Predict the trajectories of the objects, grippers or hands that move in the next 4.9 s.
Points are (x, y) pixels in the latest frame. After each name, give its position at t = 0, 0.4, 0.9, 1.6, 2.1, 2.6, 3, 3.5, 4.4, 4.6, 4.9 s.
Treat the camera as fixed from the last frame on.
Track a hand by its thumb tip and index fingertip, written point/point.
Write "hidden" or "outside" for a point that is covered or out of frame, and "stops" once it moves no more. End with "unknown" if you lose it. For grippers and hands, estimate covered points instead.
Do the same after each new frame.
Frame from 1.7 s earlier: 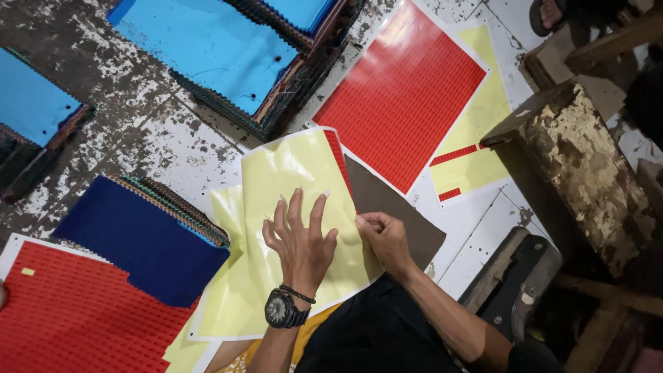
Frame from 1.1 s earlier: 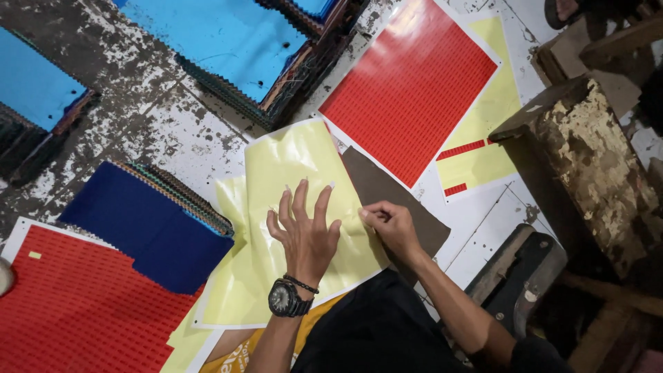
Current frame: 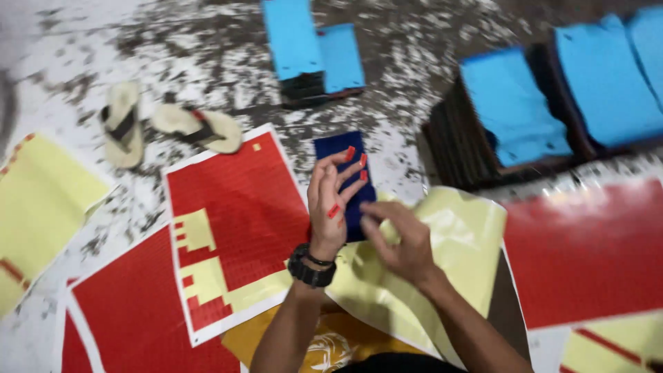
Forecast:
small red sticker: (364, 176) (307, 183) (319, 181) (322, 147) (324, 147) hidden hidden hidden hidden hidden hidden
small red sticker: hidden hidden hidden hidden hidden hidden (309, 149) (322, 150) (328, 147) (330, 147) (323, 147)
left hand: (329, 168)/(342, 161) (281, 173)/(304, 183) (297, 163)/(318, 176) (318, 166)/(319, 157) (318, 163)/(324, 150) (315, 164)/(320, 148) (306, 165)/(302, 136) (314, 169)/(313, 135) (310, 158)/(321, 152) (310, 157)/(322, 150) (293, 164)/(304, 139)
right hand: (364, 221)/(363, 206) (320, 181)/(314, 178) (330, 179)/(326, 177) (330, 149)/(330, 150) (332, 149)/(332, 150) (333, 146)/(337, 146) (338, 175)/(339, 167) (330, 152)/(330, 153) (338, 150)/(339, 136) (335, 148)/(338, 145) (331, 143)/(339, 148)

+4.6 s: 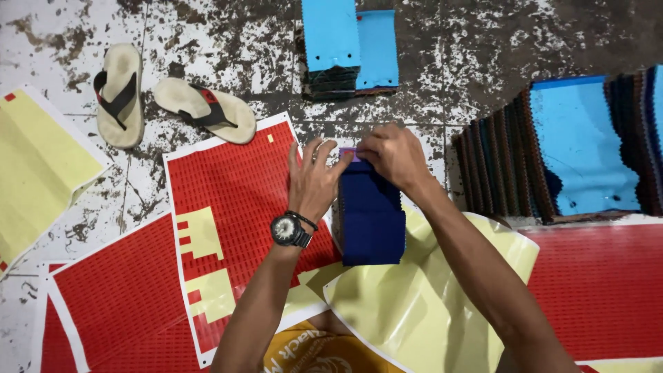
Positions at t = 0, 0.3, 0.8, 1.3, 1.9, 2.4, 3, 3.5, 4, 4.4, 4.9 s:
small red sticker: hidden hidden (346, 165) (350, 153) (354, 151) hidden hidden hidden hidden hidden hidden
small red sticker: hidden hidden hidden hidden hidden hidden (346, 172) (352, 155) (351, 152) (350, 154) hidden
left hand: (334, 164)/(347, 157) (315, 171)/(331, 145) (327, 174)/(338, 140) (321, 169)/(334, 159) (333, 164)/(345, 157) (311, 168)/(327, 150) (329, 169)/(340, 138) (323, 159)/(334, 150) (328, 164)/(348, 157) (328, 165)/(344, 152) (345, 145)/(346, 137)
right hand: (360, 155)/(364, 152) (359, 151)/(366, 157) (358, 171)/(356, 170) (361, 162)/(361, 164) (361, 161)/(363, 148) (362, 156)/(370, 162) (359, 171)/(355, 170) (361, 158)/(358, 160) (358, 156)/(355, 157) (359, 154)/(365, 152) (351, 178)/(346, 173)

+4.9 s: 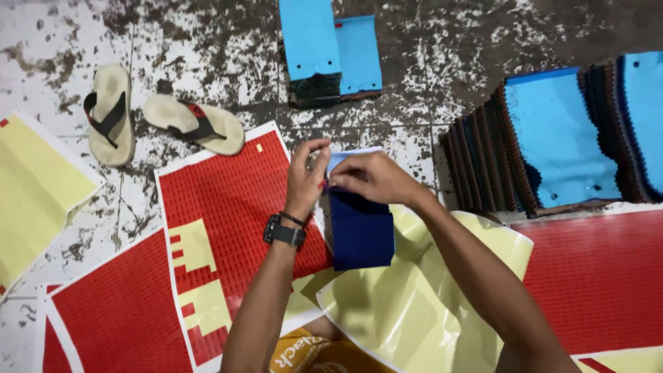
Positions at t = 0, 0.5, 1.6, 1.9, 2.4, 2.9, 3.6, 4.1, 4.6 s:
small red sticker: (326, 183) (338, 166) (337, 156) hidden hidden hidden hidden hidden hidden
left hand: (328, 150)/(329, 142) (303, 146)/(304, 140) (316, 174)/(325, 158) (306, 154)/(310, 142) (343, 134)/(347, 130) (306, 152)/(309, 142) (315, 167)/(329, 162) (310, 174)/(321, 154) (321, 161)/(338, 157)
right hand: (335, 182)/(330, 177) (347, 173)/(342, 172) (350, 156)/(352, 156) (357, 177)/(361, 176) (337, 180)/(332, 178) (345, 162)/(344, 164) (343, 168)/(345, 166) (352, 155)/(354, 158) (358, 200)/(342, 158)

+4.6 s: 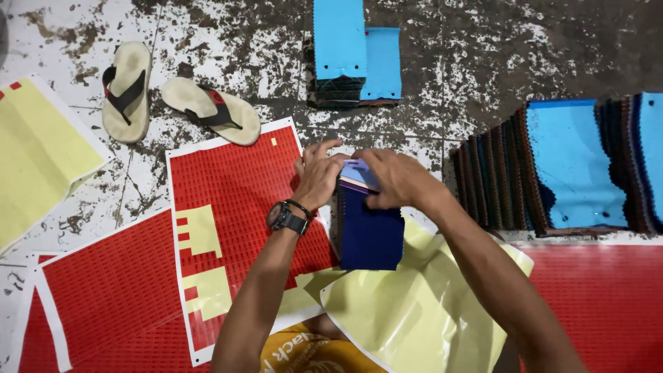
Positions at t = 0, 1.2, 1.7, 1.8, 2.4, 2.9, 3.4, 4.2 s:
glossy yellow backing sheet with red stickers: (425, 298) (425, 298) (425, 298) (425, 298) (418, 298) (409, 294) (403, 286) (406, 289)
small multicolored fabric swatch book: (370, 212) (368, 212) (372, 207) (377, 210) (384, 209) stops
left hand: (339, 161)/(355, 159) (345, 182)/(341, 157) (355, 228)/(326, 191) (348, 230)/(321, 195) (532, 345)/(546, 311) (491, 340)/(500, 275) (487, 339)/(514, 312) (510, 327)/(505, 321)
right hand: (372, 203)/(361, 160) (386, 248)/(393, 226) (397, 216)/(416, 189) (403, 235)/(426, 198) (533, 343)/(537, 334) (505, 342)/(511, 337) (495, 329)/(504, 331) (494, 328)/(505, 329)

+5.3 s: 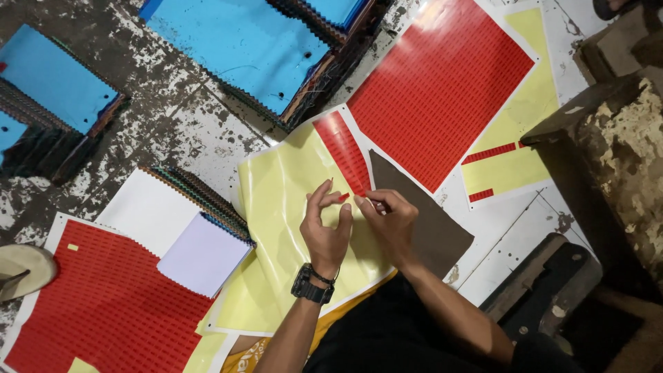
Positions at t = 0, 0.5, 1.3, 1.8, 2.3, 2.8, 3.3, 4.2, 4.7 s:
left hand: (348, 206)/(329, 182) (356, 209)/(325, 179) (356, 210)/(320, 176) (347, 197)/(331, 174) (342, 198)/(335, 174) (351, 182)/(333, 146) (347, 181)/(331, 147) (338, 180)/(309, 155) (339, 188)/(315, 157)
right hand: (357, 200)/(367, 194) (360, 213)/(361, 203) (361, 211)/(364, 200) (355, 193)/(365, 186) (359, 190)/(364, 187) (358, 188)/(362, 187) (365, 196)/(365, 197) (371, 208)/(371, 211) (357, 200)/(366, 188)

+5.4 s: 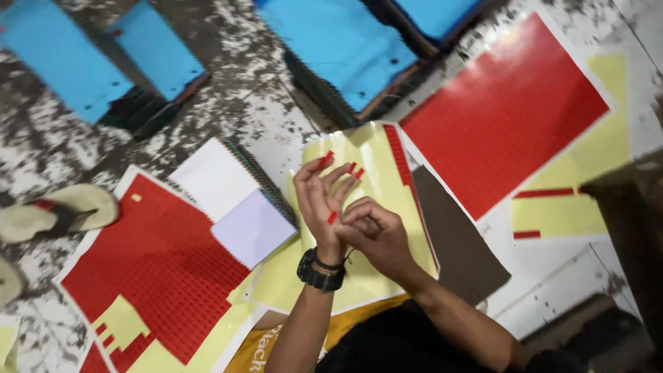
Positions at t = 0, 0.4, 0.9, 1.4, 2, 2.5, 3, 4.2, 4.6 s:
small multicolored fabric swatch book: (234, 202) (234, 202) (234, 202) (245, 202) (248, 199) (249, 201) (244, 202) (253, 199) (245, 203)
small red sticker: (359, 173) (236, 216) (201, 211) (182, 176) (186, 175) (184, 175) hidden hidden hidden
small red sticker: hidden hidden hidden hidden hidden hidden (173, 187) (195, 168) hidden
left hand: (314, 178)/(318, 162) (208, 219)/(237, 212) (166, 233)/(178, 218) (187, 199)/(184, 191) (190, 204)/(185, 185) (177, 210)/(149, 186) (177, 208)/(151, 180) (182, 192)/(183, 181) (154, 212)/(131, 187)
right hand: (338, 231)/(343, 220) (263, 207)/(254, 201) (212, 209)/(211, 209) (193, 176)/(194, 176) (207, 176)/(207, 173) (192, 166)/(200, 169) (191, 186)/(192, 183) (203, 164)/(201, 161) (203, 194)/(200, 188)

